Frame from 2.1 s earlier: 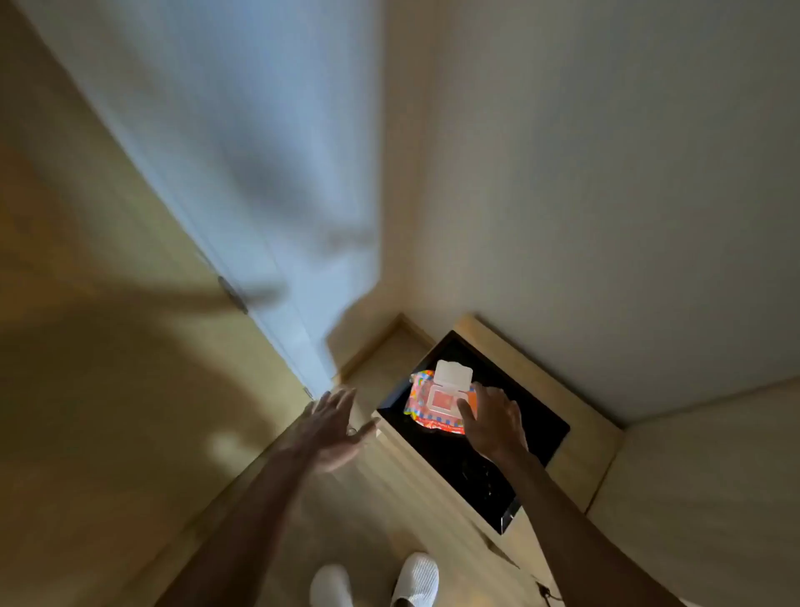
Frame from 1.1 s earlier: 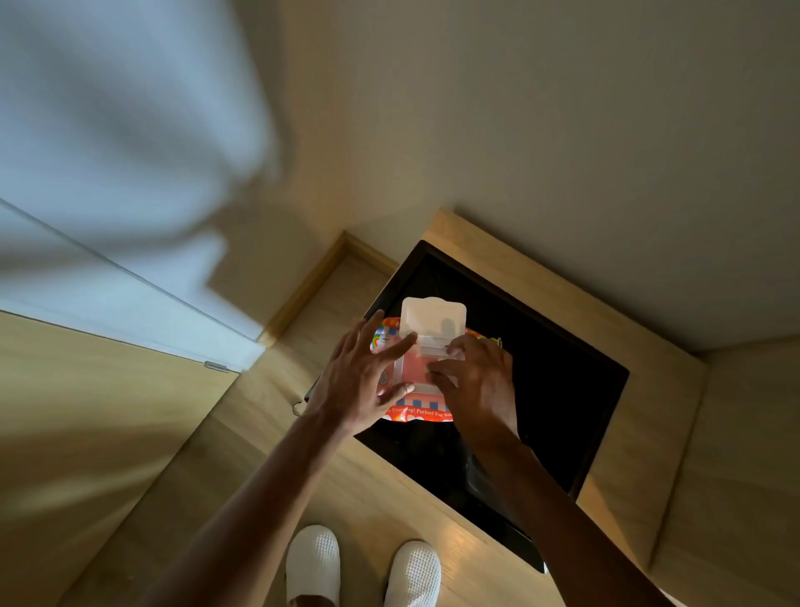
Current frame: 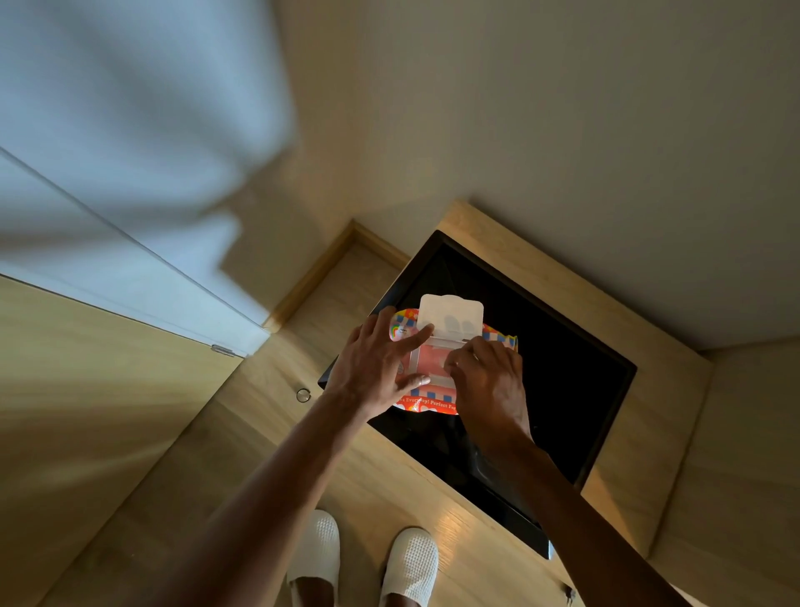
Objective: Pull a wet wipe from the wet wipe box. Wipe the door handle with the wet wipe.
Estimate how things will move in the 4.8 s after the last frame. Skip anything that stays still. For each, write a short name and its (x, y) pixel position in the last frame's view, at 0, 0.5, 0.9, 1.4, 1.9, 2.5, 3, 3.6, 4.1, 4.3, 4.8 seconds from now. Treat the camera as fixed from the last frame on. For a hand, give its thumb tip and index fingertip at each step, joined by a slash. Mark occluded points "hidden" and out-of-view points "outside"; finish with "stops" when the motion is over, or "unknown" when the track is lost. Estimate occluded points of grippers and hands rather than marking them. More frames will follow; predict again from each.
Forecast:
white wet wipe: hidden hidden hidden (450, 363) (473, 352) (545, 326) (611, 365) hidden hidden hidden hidden
left hand: (428, 379)/(424, 321) (427, 380)/(425, 322) (436, 384)/(427, 323) (442, 384)/(433, 325) (442, 384)/(430, 326) (438, 383)/(429, 324) (500, 430)/(482, 334) unknown
right hand: (442, 402)/(456, 371) (453, 385)/(457, 365) (455, 399)/(459, 367) (459, 352)/(460, 352) (507, 329)/(498, 332) (628, 274)/(614, 280) (711, 260)/(687, 285) unknown

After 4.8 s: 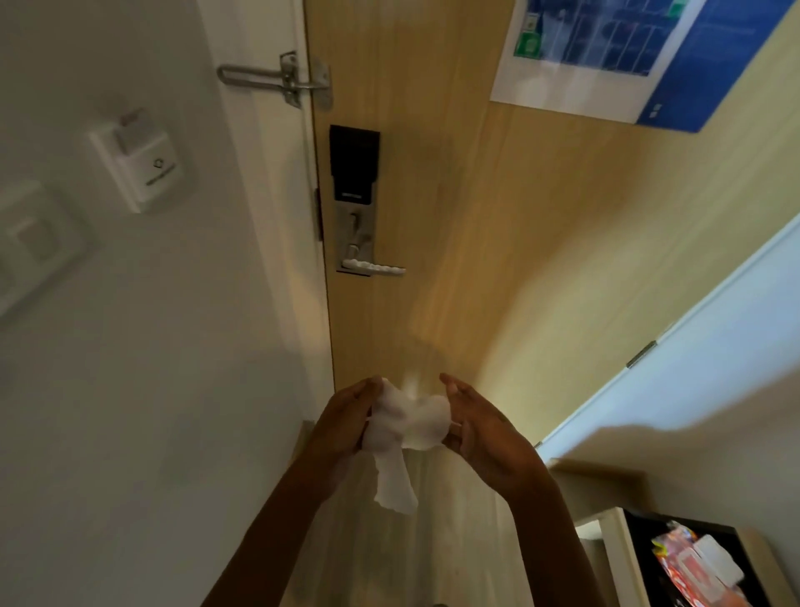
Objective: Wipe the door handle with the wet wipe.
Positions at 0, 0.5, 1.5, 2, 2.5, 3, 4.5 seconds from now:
white wet wipe: (404, 427) (402, 419) (433, 437) (437, 429) (449, 401) (431, 400) (387, 248)
left hand: (378, 378)/(393, 395) (384, 397)/(386, 385) (414, 432)/(400, 393) (416, 405)/(412, 398) (419, 368)/(419, 372) (413, 377)/(407, 367) (338, 254)/(346, 255)
right hand: (441, 396)/(434, 382) (442, 380)/(439, 361) (463, 409)/(457, 395) (473, 403)/(465, 391) (482, 376)/(487, 389) (460, 377)/(448, 372) (388, 270)/(387, 247)

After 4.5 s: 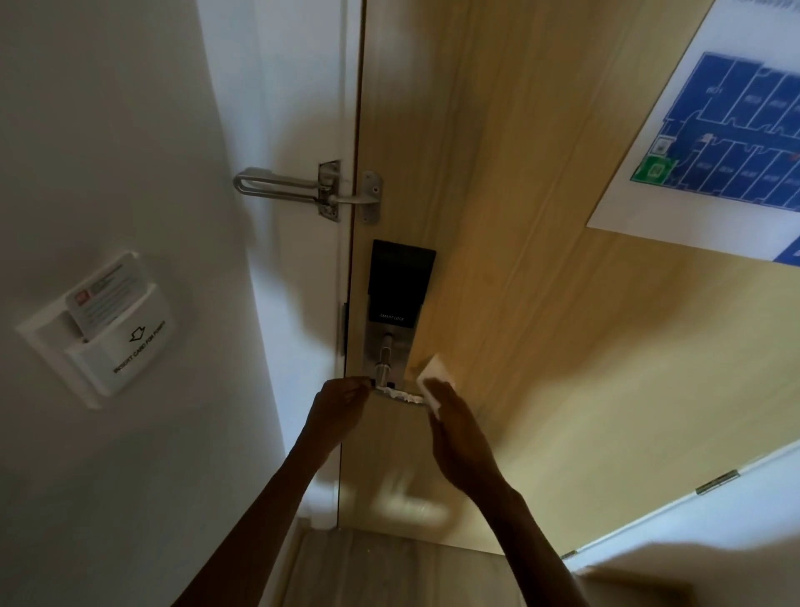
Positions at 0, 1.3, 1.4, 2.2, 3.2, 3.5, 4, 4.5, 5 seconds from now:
white wet wipe: (432, 379) (432, 418) (438, 421) (423, 398) (429, 404) (429, 401) (432, 396) (413, 395) (428, 393)
left hand: (368, 381)/(377, 380) (370, 360)/(375, 392) (371, 362)/(376, 393) (367, 359)/(379, 391) (368, 357)/(380, 394) (369, 358)/(376, 398) (367, 364)/(381, 397) (366, 358)/(383, 380) (367, 351)/(383, 379)
right hand: (435, 411)/(431, 378) (431, 417)/(435, 401) (433, 416)/(440, 402) (428, 414)/(425, 391) (437, 405)/(430, 385) (437, 403)/(432, 385) (439, 399)/(434, 390) (420, 399)/(418, 392) (433, 391)/(427, 402)

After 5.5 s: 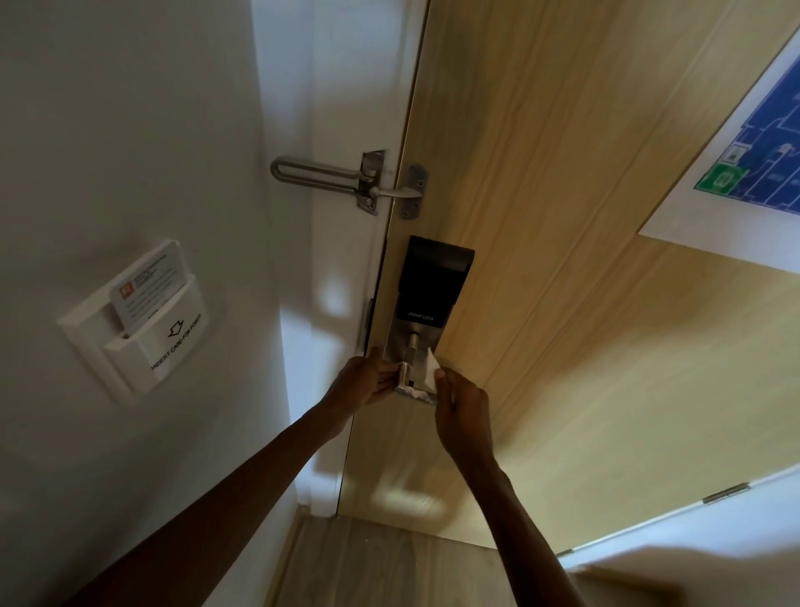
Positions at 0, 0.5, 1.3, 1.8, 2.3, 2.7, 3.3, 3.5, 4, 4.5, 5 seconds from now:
white wet wipe: (431, 372) (408, 393) (414, 395) (405, 393) (418, 398) (431, 401) (490, 376) (436, 378) (435, 406) (437, 410) (428, 388)
left hand: (380, 347)/(404, 369) (368, 338)/(400, 370) stops
right hand: (437, 375)/(425, 384) (401, 398)/(410, 384) (405, 395)/(410, 382) (404, 399)/(403, 383) (423, 413)/(422, 391) (434, 412)/(433, 394) (491, 371)/(492, 366) (438, 374)/(441, 363) (436, 398)/(436, 397) (441, 418)/(434, 388) (436, 379)/(440, 368)

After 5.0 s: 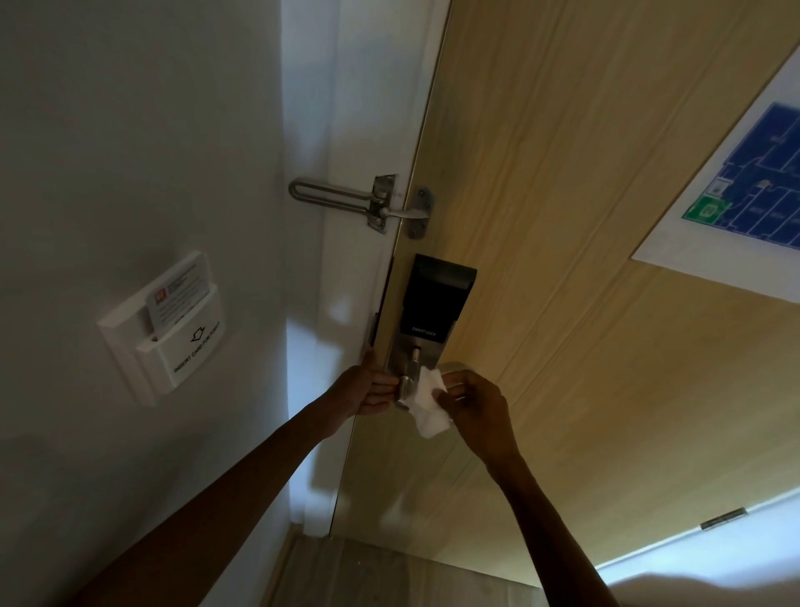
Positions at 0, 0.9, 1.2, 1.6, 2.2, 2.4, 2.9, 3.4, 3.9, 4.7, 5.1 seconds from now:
white wet wipe: (429, 402) (409, 407) (403, 410) (420, 415) (416, 409) (452, 419) (464, 420) (468, 422) (444, 411) (427, 414) (426, 414)
right hand: (437, 393)/(441, 382) (405, 408)/(408, 401) (406, 423)/(407, 414) (424, 417)/(424, 408) (430, 423)/(429, 413) (450, 426)/(452, 416) (460, 423)/(457, 429) (475, 418)/(457, 428) (447, 415)/(441, 400) (427, 423)/(431, 413) (426, 423)/(426, 410)

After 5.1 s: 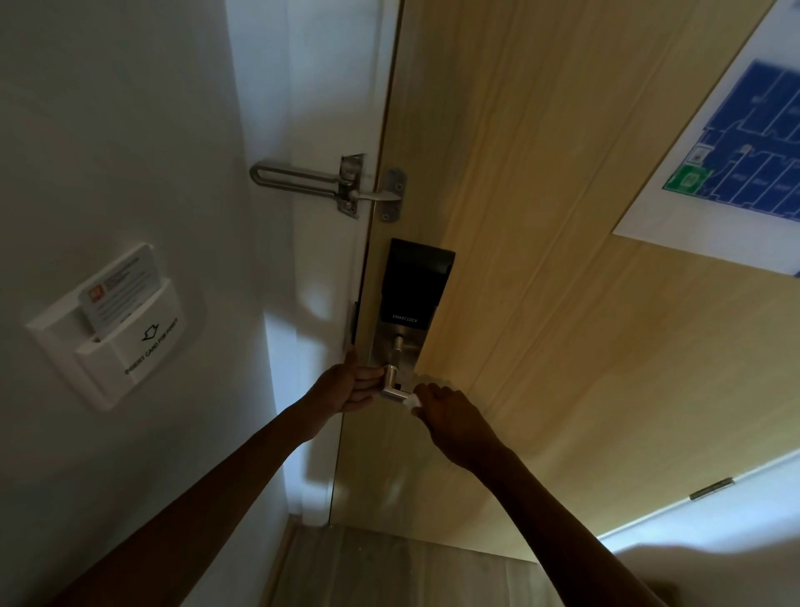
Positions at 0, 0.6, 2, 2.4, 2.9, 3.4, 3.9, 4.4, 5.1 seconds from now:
white wet wipe: (412, 402) (427, 405) (413, 399) (397, 396) (385, 389) (386, 396) stops
right hand: (413, 411)/(412, 398) (426, 416)/(426, 406) (414, 406)/(421, 402) (403, 408)/(409, 397) (378, 393)/(394, 395) (377, 394)/(394, 395) (388, 413)/(391, 397) (382, 405)/(395, 398) (394, 403)/(399, 392)

